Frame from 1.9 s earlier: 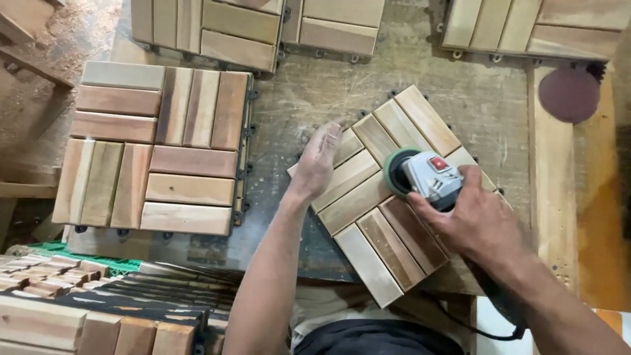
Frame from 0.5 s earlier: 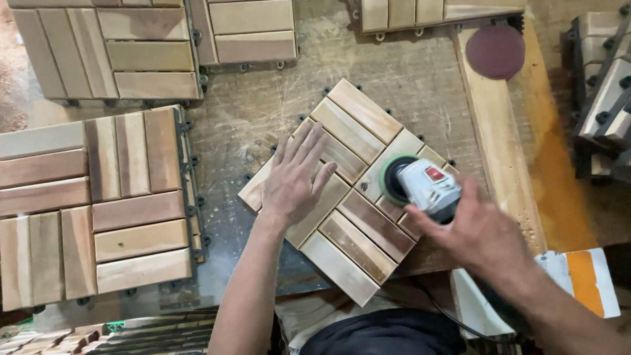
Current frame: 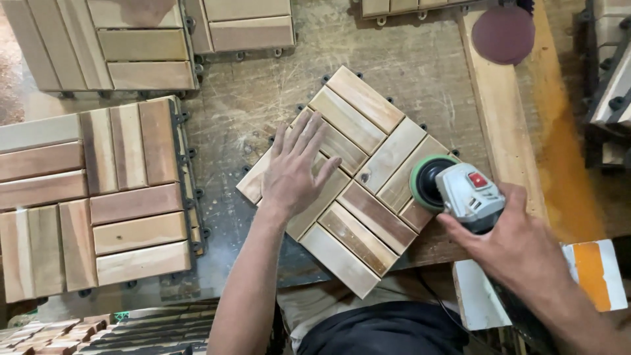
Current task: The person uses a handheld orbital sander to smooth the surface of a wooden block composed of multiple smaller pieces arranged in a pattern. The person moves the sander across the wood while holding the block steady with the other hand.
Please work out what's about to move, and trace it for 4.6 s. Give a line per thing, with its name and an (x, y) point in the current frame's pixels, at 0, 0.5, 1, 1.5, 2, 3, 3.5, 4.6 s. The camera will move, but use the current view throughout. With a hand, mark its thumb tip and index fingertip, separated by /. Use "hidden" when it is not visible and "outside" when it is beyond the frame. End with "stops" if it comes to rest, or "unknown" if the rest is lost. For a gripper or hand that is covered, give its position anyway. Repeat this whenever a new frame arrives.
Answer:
handheld sander with green pad: (473, 202) (410, 267) (422, 283) (492, 205) (477, 203) (351, 234) (294, 203) (443, 110)
square slatted wooden deck tile: (352, 178) (352, 179) (352, 178) (351, 180) (353, 179) (341, 184) (334, 187) (353, 178)
left hand: (340, 159)/(326, 121) (335, 157)/(325, 124) (334, 156)/(325, 125) (334, 158)/(325, 125) (336, 157)/(325, 125) (242, 153)/(247, 138) (210, 195)/(207, 175) (295, 153)/(274, 132)
right hand: (444, 219)/(502, 193) (391, 296)/(430, 241) (403, 313)/(439, 256) (460, 220)/(522, 195) (451, 211)/(502, 196) (337, 263)/(364, 203) (273, 229)/(312, 183) (411, 114)/(470, 104)

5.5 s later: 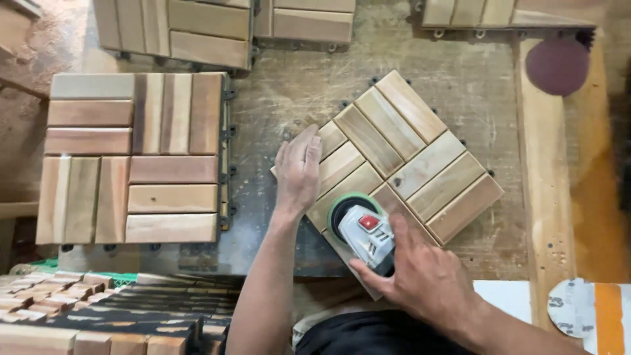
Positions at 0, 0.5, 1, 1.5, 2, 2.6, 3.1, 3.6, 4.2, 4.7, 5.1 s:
handheld sander with green pad: (371, 245) (519, 186) (487, 132) (445, 80) (397, 78) (346, 116) (301, 154) (326, 192) (420, 157) (370, 217) (411, 163)
square slatted wooden deck tile: (385, 181) (388, 181) (389, 181) (388, 179) (384, 181) (370, 185) stops
left hand: (314, 140)/(317, 126) (374, 177)/(348, 130) (405, 216)/(390, 159) (411, 235)/(389, 177) (407, 252)/(388, 200) (343, 218)/(284, 188) (306, 230)/(255, 206) (288, 221)/(250, 199) (300, 208)/(272, 182) (287, 193)/(275, 166) (292, 192)/(278, 165)
right hand: (354, 266)/(395, 216) (491, 188)/(543, 182) (457, 132)/(516, 129) (413, 82)/(476, 64) (367, 83)/(422, 70) (318, 129)/(372, 104) (277, 174)/(324, 122) (304, 215)/(346, 171) (389, 167)/(449, 140) (345, 238)/(391, 198) (384, 178)/(432, 148)

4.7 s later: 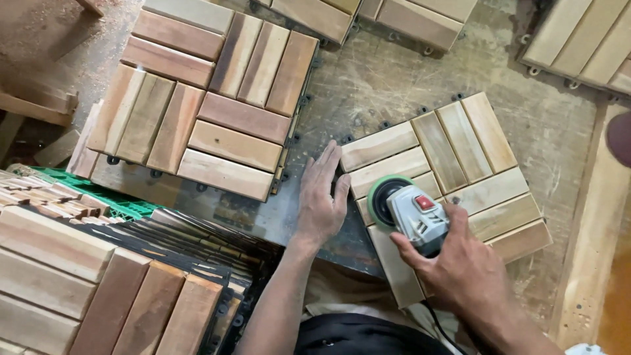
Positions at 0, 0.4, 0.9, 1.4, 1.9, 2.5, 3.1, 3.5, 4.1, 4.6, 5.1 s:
handheld sander with green pad: (422, 225) (487, 185) (466, 174) (498, 185) (587, 200) (473, 160) (534, 137) (453, 119) (533, 137) (562, 139) (518, 131)
square slatted wooden deck tile: (443, 197) (441, 195) (441, 194) (459, 189) (489, 202) (498, 194) (503, 194) (496, 201) (485, 202) stops
left hand: (346, 177)/(339, 147) (353, 177)/(345, 147) (363, 138)/(365, 134) (417, 100)/(409, 115) (480, 98)/(467, 117) (443, 68)/(456, 91) (428, 86)/(432, 89) (430, 87)/(434, 88) (438, 91)/(439, 86) stops
right hand: (395, 237)/(445, 213) (458, 191)/(509, 177) (440, 184)/(473, 157) (477, 186)/(509, 168) (562, 189)/(600, 183) (452, 166)/(487, 138) (513, 130)/(546, 122) (432, 123)/(477, 104) (509, 134)/(548, 123) (539, 132)/(582, 131) (497, 125)/(530, 119)

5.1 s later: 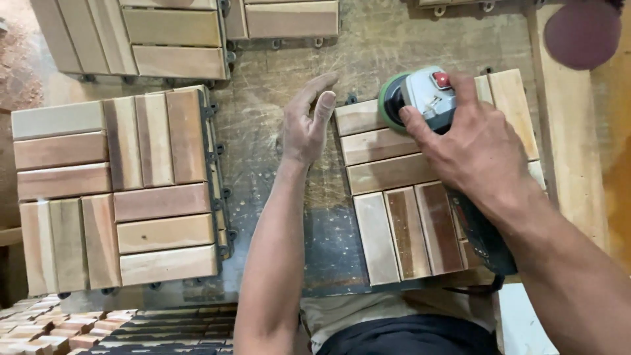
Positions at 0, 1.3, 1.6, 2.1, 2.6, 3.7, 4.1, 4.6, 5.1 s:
handheld sander with green pad: (435, 103) (488, 115) (408, 127) (452, 126) (565, 116) (469, 96) (546, 82) (582, 74) (513, 73)
left hand: (330, 96)/(339, 77) (404, 82)/(404, 60) (327, 108)/(336, 101) (334, 107)/(353, 96) (426, 131)/(405, 83) (400, 151)/(374, 111) (434, 140)/(417, 92) (451, 134)/(435, 83) (432, 146)/(392, 96)
right hand: (406, 110)/(446, 80) (454, 126)/(506, 89) (380, 146)/(418, 98) (422, 140)/(463, 100) (527, 122)/(584, 94) (437, 106)/(483, 71) (510, 89)/(563, 62) (546, 73)/(603, 57) (478, 79)/(529, 55)

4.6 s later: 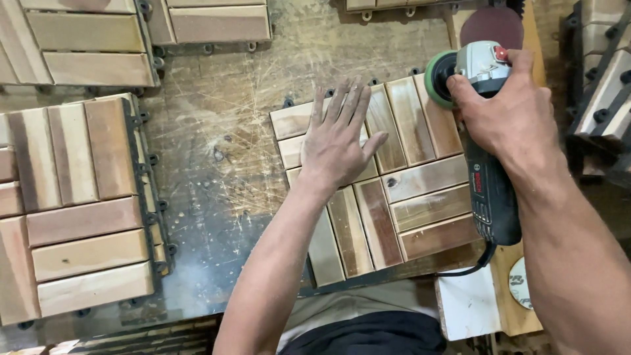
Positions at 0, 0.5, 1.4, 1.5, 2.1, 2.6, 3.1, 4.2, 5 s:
handheld sander with green pad: (487, 77) (428, 77) (348, 100) (346, 106) (483, 89) (500, 135) (436, 141) (496, 163) (452, 165)
left hand: (387, 135)/(368, 87) (371, 147)/(328, 101) (347, 184)/(283, 134) (348, 182)/(284, 133) (380, 127)/(362, 85) (387, 125)/(376, 85) (352, 160)/(329, 121) (390, 144)/(355, 91) (345, 104)/(337, 98)
right hand: (456, 77)/(504, 61) (397, 83)/(442, 60) (324, 114)/(361, 81) (321, 122)/(358, 82) (451, 92)/(497, 71) (470, 137)/(514, 116) (408, 150)/(451, 114) (468, 170)/(513, 143) (426, 172)/(468, 137)

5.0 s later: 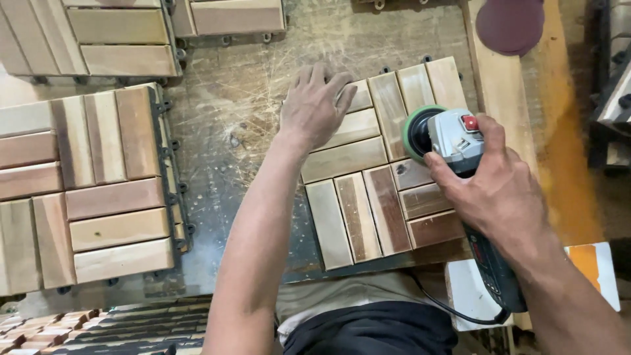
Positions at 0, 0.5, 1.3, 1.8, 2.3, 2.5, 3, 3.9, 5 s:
handheld sander with green pad: (460, 147) (401, 156) (390, 176) (493, 157) (534, 191) (525, 198) (483, 209) (439, 188) (525, 248)
left hand: (355, 89)/(348, 84) (302, 129)/(296, 97) (319, 155)/(294, 115) (375, 168)/(358, 120) (425, 126)/(418, 80) (424, 130)/(418, 84) (392, 201)/(371, 151) (381, 257)/(332, 200) (451, 148)/(451, 100)
right hand: (432, 153)/(478, 119) (376, 173)/(414, 124) (367, 199)/(400, 145) (461, 162)/(511, 128) (501, 193)/(555, 168) (495, 204)/(545, 178) (451, 223)/(501, 178) (413, 206)/(453, 159) (493, 256)/(545, 230)

